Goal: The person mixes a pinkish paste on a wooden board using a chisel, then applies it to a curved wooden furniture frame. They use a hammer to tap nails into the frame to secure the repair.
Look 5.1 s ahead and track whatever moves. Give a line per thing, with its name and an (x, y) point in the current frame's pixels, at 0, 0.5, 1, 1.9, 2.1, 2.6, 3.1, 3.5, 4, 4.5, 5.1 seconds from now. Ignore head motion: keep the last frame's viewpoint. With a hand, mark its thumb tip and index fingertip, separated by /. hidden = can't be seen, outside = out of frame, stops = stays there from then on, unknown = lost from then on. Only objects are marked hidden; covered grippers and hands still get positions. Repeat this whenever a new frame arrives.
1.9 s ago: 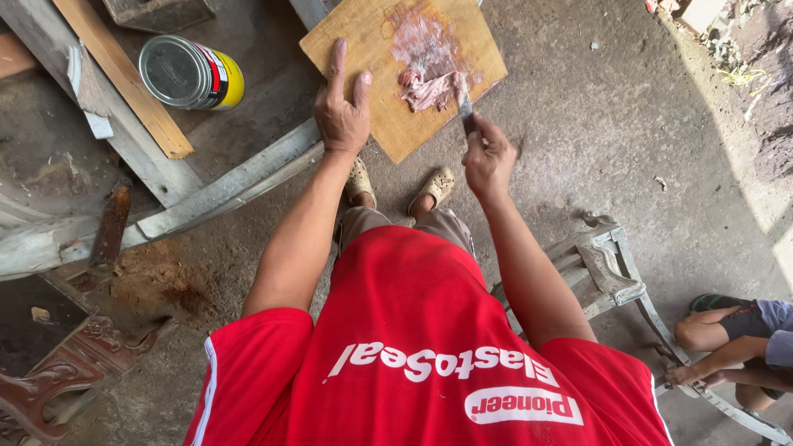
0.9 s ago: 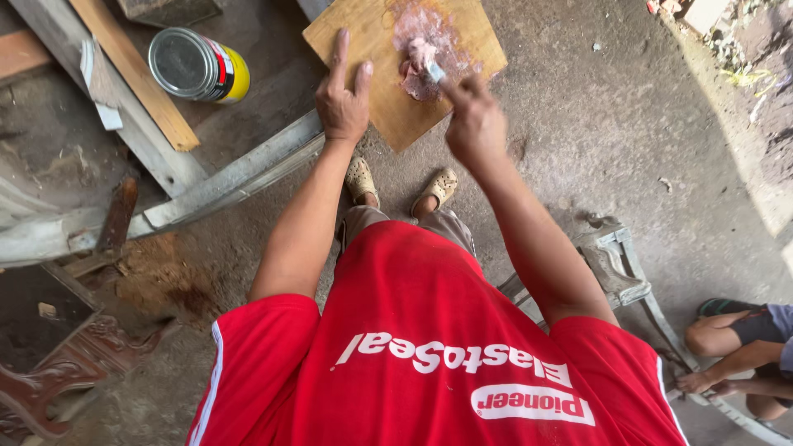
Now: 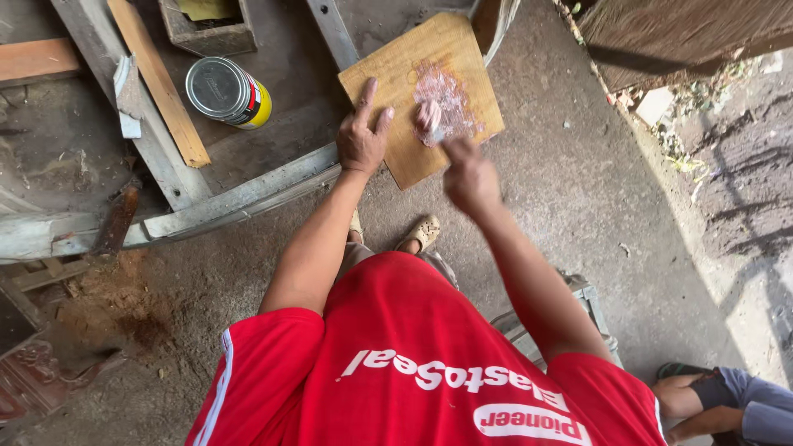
metal chisel-like mixing blade: (446, 145) (454, 135) (441, 155) (458, 147) (439, 168) (452, 142) (457, 138) (452, 152) (472, 121) (460, 141) (457, 151)
right hand: (467, 167)/(453, 145) (461, 171)/(447, 155) (454, 177)/(441, 158) (462, 169)/(446, 151) (461, 174)/(445, 155) (466, 170)/(450, 152) (462, 179)/(450, 161) (466, 163)/(453, 145) (472, 159)/(458, 144) (468, 161)/(450, 142) (467, 175)/(450, 154)

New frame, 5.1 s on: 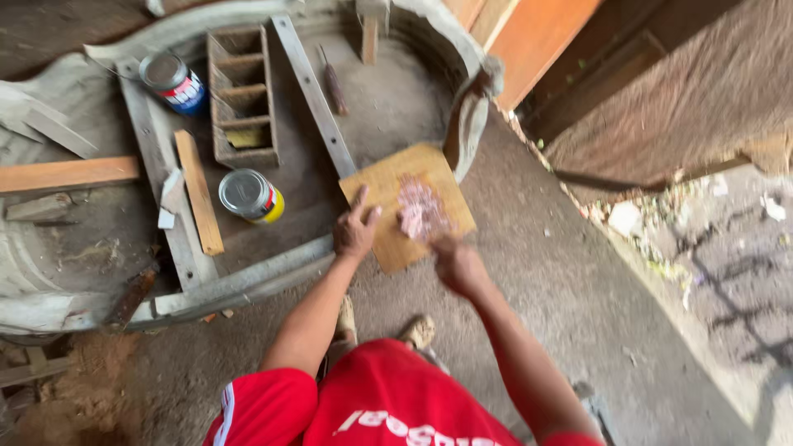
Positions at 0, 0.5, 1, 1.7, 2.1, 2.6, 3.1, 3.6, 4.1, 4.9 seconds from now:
metal chisel-like mixing blade: (431, 243) (417, 246) (435, 233) (414, 249) (433, 233) (416, 246) (439, 241) (424, 248) (430, 234) (445, 236)

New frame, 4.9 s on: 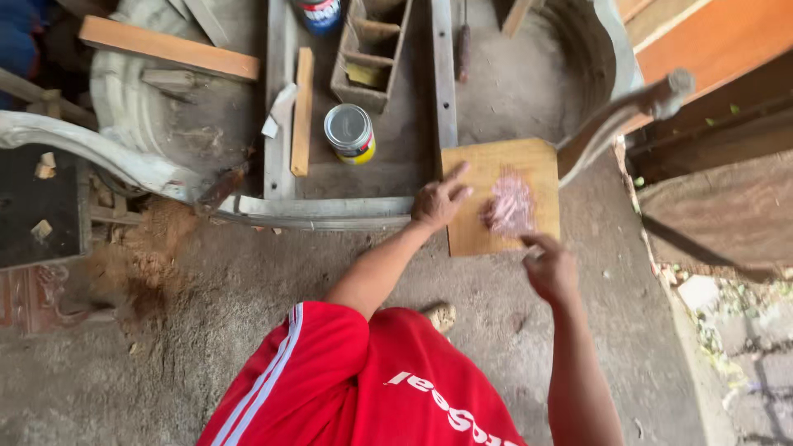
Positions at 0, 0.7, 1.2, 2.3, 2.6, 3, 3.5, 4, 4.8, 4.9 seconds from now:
metal chisel-like mixing blade: (527, 240) (510, 237) (520, 240) (488, 246) (528, 218) (524, 242) (532, 228) (502, 234) (551, 235) (517, 227)
right hand: (524, 263)/(517, 242) (515, 258)/(512, 237) (516, 260)/(509, 245) (500, 256)/(501, 245) (549, 238)/(538, 221) (536, 240)/(528, 226) (531, 246)/(530, 235) (504, 251)/(511, 238) (543, 247)/(535, 232) (535, 245)/(527, 236)

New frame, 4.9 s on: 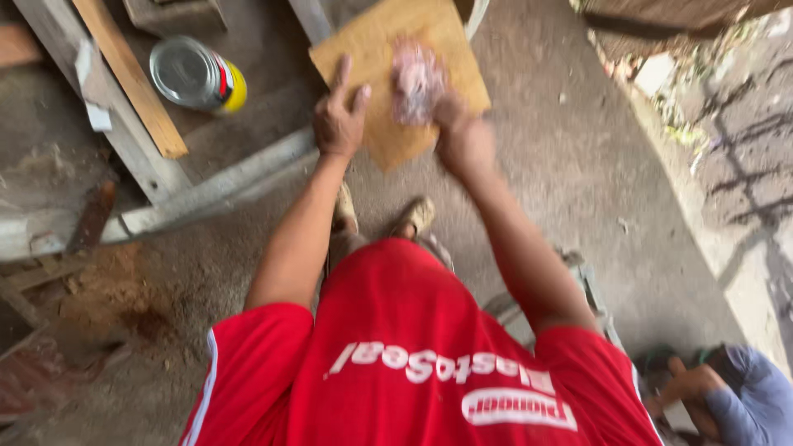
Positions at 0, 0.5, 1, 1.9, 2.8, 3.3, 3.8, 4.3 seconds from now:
metal chisel-like mixing blade: (436, 109) (455, 72) (432, 123) (444, 111) (506, 150) (455, 156) (426, 121) (447, 147)
square wooden mixing board: (400, 77) (392, 57) (401, 72) (407, 75) (394, 80) (390, 73) (372, 71) (373, 72)
left hand: (370, 87)/(348, 55) (367, 88)/(346, 54) (368, 96)/(346, 63) (369, 82)/(348, 47) (348, 79)/(331, 47) (329, 66)/(319, 46) (318, 60)/(304, 37) (318, 62)/(307, 38)
right hand: (462, 122)/(450, 114) (468, 112)/(451, 91) (443, 137)/(429, 122) (453, 131)/(446, 111) (507, 175)/(512, 157) (451, 183)/(462, 157) (428, 153)/(438, 127) (449, 166)/(455, 145)

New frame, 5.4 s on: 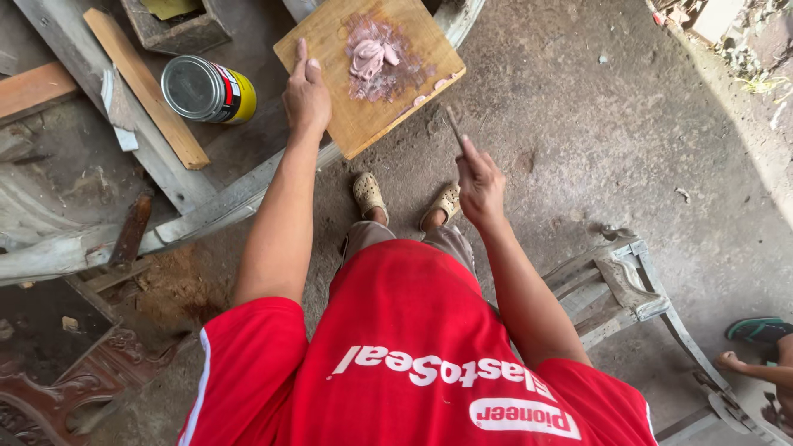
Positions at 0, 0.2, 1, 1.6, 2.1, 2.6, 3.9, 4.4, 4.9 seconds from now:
metal chisel-like mixing blade: (460, 139) (410, 125) (420, 140) (396, 148) (462, 106) (406, 141) (432, 93) (411, 65) (402, 97)
right hand: (457, 160)/(459, 135) (419, 155)/(419, 128) (434, 169)/(426, 147) (410, 175)/(408, 155) (481, 133)/(476, 119) (428, 150)/(423, 135) (452, 118)/(447, 97) (443, 89)/(426, 76) (416, 105)/(410, 90)

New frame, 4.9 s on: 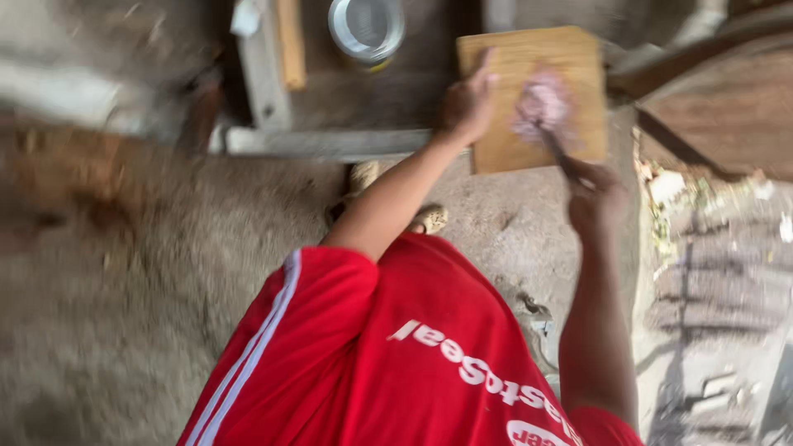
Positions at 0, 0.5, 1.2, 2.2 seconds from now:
metal chisel-like mixing blade: (558, 151) (599, 140) (578, 138) (488, 189)
left hand: (492, 74)/(483, 43) (486, 73)/(481, 40) (469, 117)/(466, 86) (144, 227)/(142, 209)
right hand: (567, 165)/(569, 150) (615, 158)/(597, 134) (596, 142)/(582, 138) (489, 203)/(486, 191)

